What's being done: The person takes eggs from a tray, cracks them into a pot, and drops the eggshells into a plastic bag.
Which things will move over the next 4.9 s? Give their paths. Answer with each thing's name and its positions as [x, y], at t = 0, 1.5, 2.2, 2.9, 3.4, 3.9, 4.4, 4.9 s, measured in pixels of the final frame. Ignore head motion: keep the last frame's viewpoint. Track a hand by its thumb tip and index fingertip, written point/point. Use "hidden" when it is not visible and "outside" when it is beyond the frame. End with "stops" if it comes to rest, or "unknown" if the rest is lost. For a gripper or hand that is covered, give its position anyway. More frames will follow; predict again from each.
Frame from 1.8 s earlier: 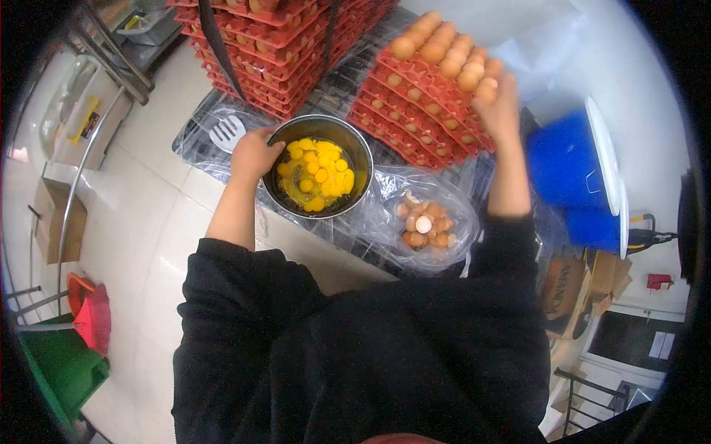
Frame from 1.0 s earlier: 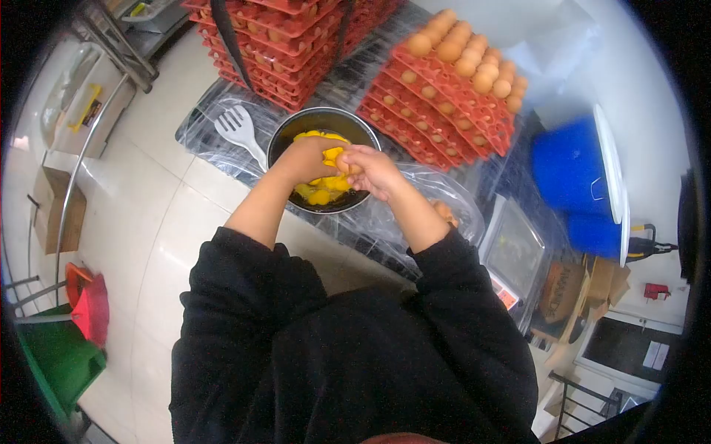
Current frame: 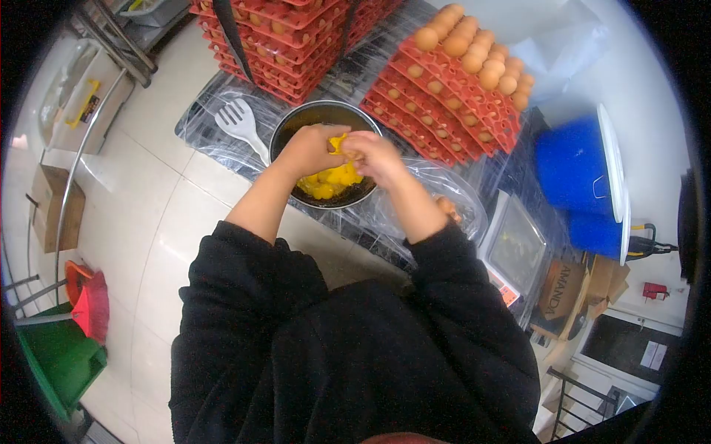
brown egg: [489, 79] [384, 174] [337, 150] [337, 149] [344, 144] [426, 187] hidden hidden
brown egg: [471, 63] [471, 63] [471, 63] [471, 63] [471, 63] [471, 63] [474, 63] [461, 104]
left hand: [342, 158]/[348, 131] [289, 137]/[278, 139] [331, 160]/[341, 136] [329, 158]/[341, 137] [324, 157]/[332, 141] [431, 201]/[430, 173] [396, 228]/[397, 211] [408, 207]/[411, 187]
right hand: [345, 142]/[345, 141] [379, 185]/[379, 159] [343, 142]/[334, 141] [342, 140]/[331, 138] [339, 151]/[337, 132] [438, 190]/[437, 187] [480, 74]/[489, 59] [457, 112]/[469, 91]

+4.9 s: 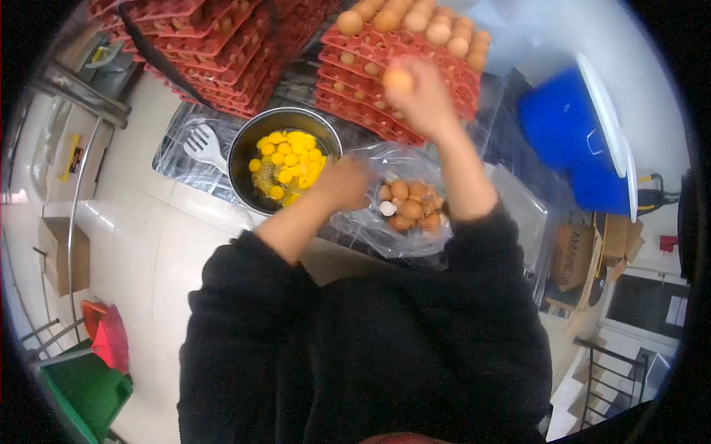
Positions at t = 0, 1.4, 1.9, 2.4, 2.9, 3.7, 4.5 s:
brown egg: [398, 80] [285, 150] [394, 191] hidden hidden hidden hidden
brown egg: [475, 62] [475, 62] [475, 62] [475, 62] [475, 58] [325, 161] [280, 153]
left hand: [364, 200]/[368, 179] [271, 166]/[279, 146] [280, 146]/[277, 125] [290, 146]/[287, 126] [297, 151]/[292, 132] [272, 156]/[269, 131] [268, 170]/[280, 149]
right hand: [388, 89]/[397, 64] [265, 160]/[267, 155] [388, 215]/[383, 197] [392, 162]/[390, 136] [469, 62]/[473, 51] [317, 169]/[316, 152] [268, 163]/[270, 156]

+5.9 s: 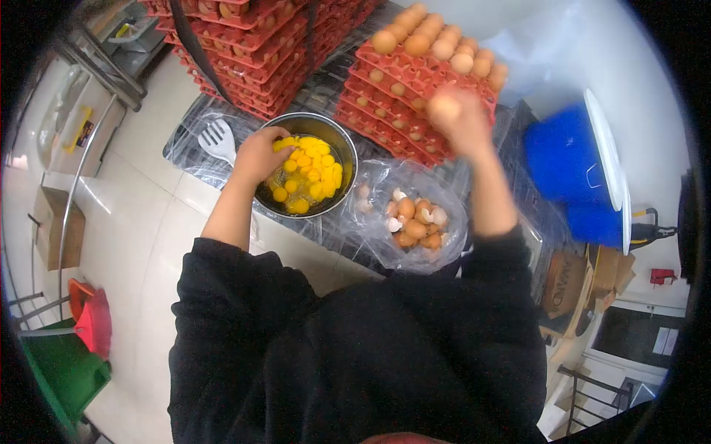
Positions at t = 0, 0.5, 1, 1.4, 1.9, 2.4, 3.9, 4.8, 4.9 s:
brown egg: [443, 108] [350, 169] [301, 161] [308, 154] [333, 155] hidden hidden hidden hidden
brown egg: [383, 42] [383, 42] [383, 42] [383, 42] [383, 42] [383, 42] [348, 171] [300, 154] [299, 154]
left hand: [290, 150]/[284, 134] [300, 161]/[300, 136] [297, 174]/[309, 148] [291, 173]/[304, 151] [321, 162]/[320, 143] [290, 137]/[286, 125] [281, 144]/[277, 127] [298, 166]/[305, 144] [295, 167]/[307, 143]
right hand: [433, 118]/[437, 99] [342, 178]/[344, 158] [304, 154]/[298, 154] [300, 157]/[298, 152] [334, 150]/[330, 152] [448, 110]/[457, 92] [343, 176]/[345, 154] [304, 146]/[300, 149] [303, 147]/[300, 150]

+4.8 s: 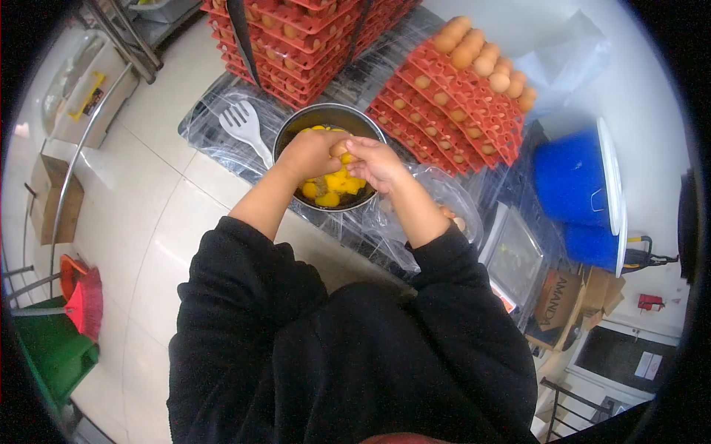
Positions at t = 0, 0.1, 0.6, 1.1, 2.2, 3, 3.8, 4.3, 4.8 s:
brown egg: [340, 148] [338, 148] [405, 176] hidden hidden hidden hidden hidden hidden
brown egg: [462, 57] [462, 57] [462, 57] [462, 57] [361, 151] [362, 150] hidden hidden hidden
brown egg: [499, 82] [499, 82] [499, 82] [499, 82] [499, 82] [499, 82] [499, 82] [506, 76] [384, 170]
left hand: [339, 160]/[348, 138] [336, 161]/[349, 137] [369, 163]/[371, 130] [349, 146]/[347, 124] [354, 165]/[362, 136] [333, 153]/[342, 127] [333, 142]/[337, 121] [324, 140]/[324, 119] [324, 143]/[323, 122]
right hand: [347, 141]/[340, 143] [345, 141]/[339, 143] [406, 167]/[399, 166] [474, 74]/[484, 59] [358, 145]/[355, 141] [352, 146]/[354, 148] [460, 169]/[463, 163] [501, 76]/[512, 67] [379, 181]/[385, 158]

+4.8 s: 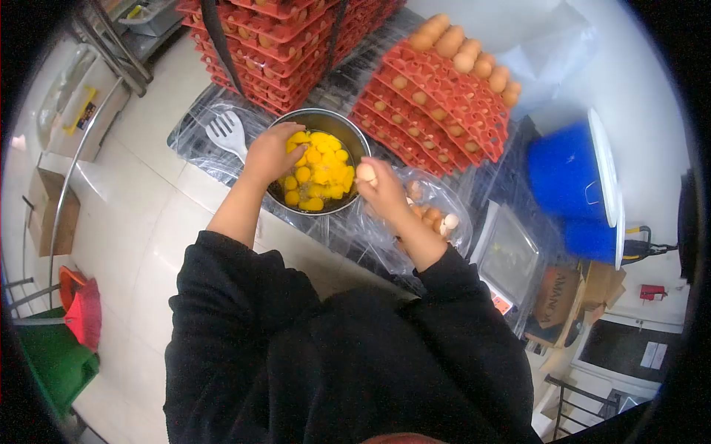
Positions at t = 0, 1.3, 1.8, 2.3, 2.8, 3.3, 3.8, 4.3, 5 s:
brown egg: [366, 173] [404, 196] hidden hidden hidden hidden hidden hidden hidden
brown egg: [510, 98] [510, 98] [510, 98] [514, 91] [359, 179] [355, 160] [314, 153] [317, 151] [427, 196]
left hand: [303, 150]/[301, 128] [294, 146]/[295, 124] [303, 150]/[304, 131] [304, 151]/[303, 132] [305, 147]/[303, 131] [320, 159]/[324, 132] [315, 163]/[328, 137] [315, 166]/[325, 139] [319, 151]/[318, 130]
right hand: [360, 185]/[365, 161] [400, 204]/[395, 201] [466, 134]/[468, 133] [508, 94]/[518, 84] [354, 187]/[354, 166] [349, 159]/[347, 148] [318, 145]/[314, 145] [304, 155]/[306, 150] [419, 207]/[421, 199]

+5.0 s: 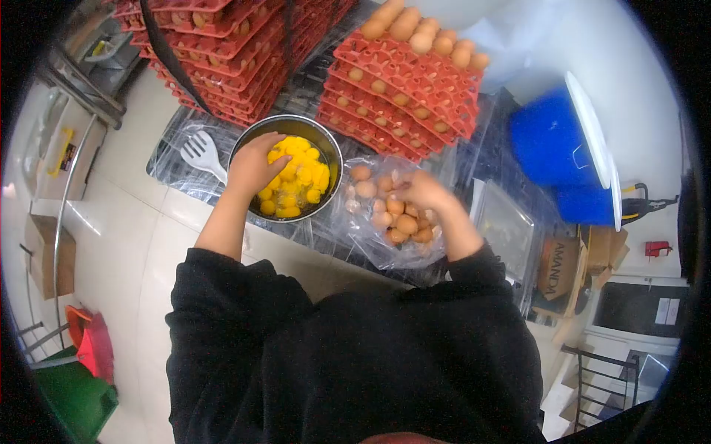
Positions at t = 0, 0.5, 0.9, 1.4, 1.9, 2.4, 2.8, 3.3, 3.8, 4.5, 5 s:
brown egg: [461, 57] [459, 58] [376, 137] [333, 173] [281, 162] [289, 157] [382, 196] hidden hidden hidden hidden
brown egg: [372, 30] [372, 30] [372, 30] [372, 30] [372, 30] [372, 30] [372, 30] [372, 30] [373, 33] [335, 166] [292, 164]
left hand: [284, 158]/[280, 137] [279, 158]/[274, 138] [278, 156]/[273, 137] [278, 158]/[272, 137] [281, 172]/[290, 144] [277, 176]/[285, 150] [265, 149]/[258, 124] [276, 149]/[271, 128] [262, 151]/[255, 133] [275, 158]/[270, 134] [290, 176]/[301, 148]
right hand: [396, 197]/[397, 188] [455, 56]/[463, 47] [373, 152]/[372, 127] [331, 182]/[329, 158] [285, 152]/[279, 152] [276, 165]/[278, 156] [373, 208]/[366, 198] [393, 39]/[399, 18] [368, 39]/[372, 19] [333, 172]/[329, 150] [297, 156]/[290, 154]

